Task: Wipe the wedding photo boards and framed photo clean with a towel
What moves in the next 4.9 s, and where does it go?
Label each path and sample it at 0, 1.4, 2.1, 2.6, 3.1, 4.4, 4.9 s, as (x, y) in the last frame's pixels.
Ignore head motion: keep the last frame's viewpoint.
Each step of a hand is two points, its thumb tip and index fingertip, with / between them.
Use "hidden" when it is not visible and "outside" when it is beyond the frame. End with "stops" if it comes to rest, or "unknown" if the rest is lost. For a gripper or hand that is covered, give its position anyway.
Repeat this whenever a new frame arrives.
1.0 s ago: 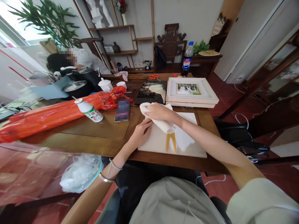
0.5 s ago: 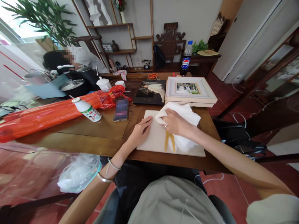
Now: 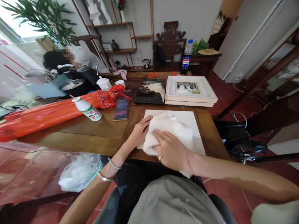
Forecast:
white towel: (168, 135) (173, 140) (181, 136) (180, 125) (179, 135) (196, 133) (194, 129)
right hand: (157, 153)/(152, 147) (171, 163)/(163, 159) (176, 158)/(171, 156) (167, 130)/(166, 127) (174, 154)/(168, 153) (189, 151)/(188, 151) (184, 133)/(180, 133)

